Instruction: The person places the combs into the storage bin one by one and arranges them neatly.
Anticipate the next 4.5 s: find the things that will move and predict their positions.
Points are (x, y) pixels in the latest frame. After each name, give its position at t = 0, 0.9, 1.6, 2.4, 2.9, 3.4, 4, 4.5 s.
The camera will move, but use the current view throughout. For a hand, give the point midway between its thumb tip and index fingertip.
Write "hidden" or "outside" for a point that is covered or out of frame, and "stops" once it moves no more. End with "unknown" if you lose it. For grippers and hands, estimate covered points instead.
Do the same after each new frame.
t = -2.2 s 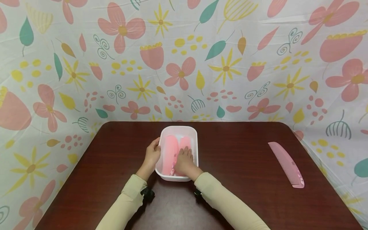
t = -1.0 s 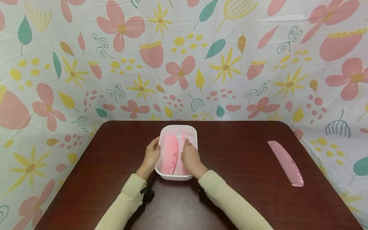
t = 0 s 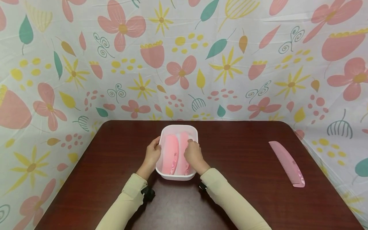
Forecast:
right hand: (194, 146) (192, 140) (213, 132) (260, 135) (282, 139) (296, 149) (297, 159) (295, 160)

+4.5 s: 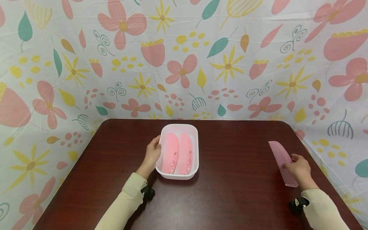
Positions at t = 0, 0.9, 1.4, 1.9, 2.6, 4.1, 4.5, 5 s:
pink comb: (283, 163) (276, 163) (268, 156) (258, 148) (241, 140) (201, 143) (199, 145) (196, 147)
right hand: (295, 160) (290, 157) (281, 150) (271, 143) (254, 135) (213, 137) (210, 139) (207, 141)

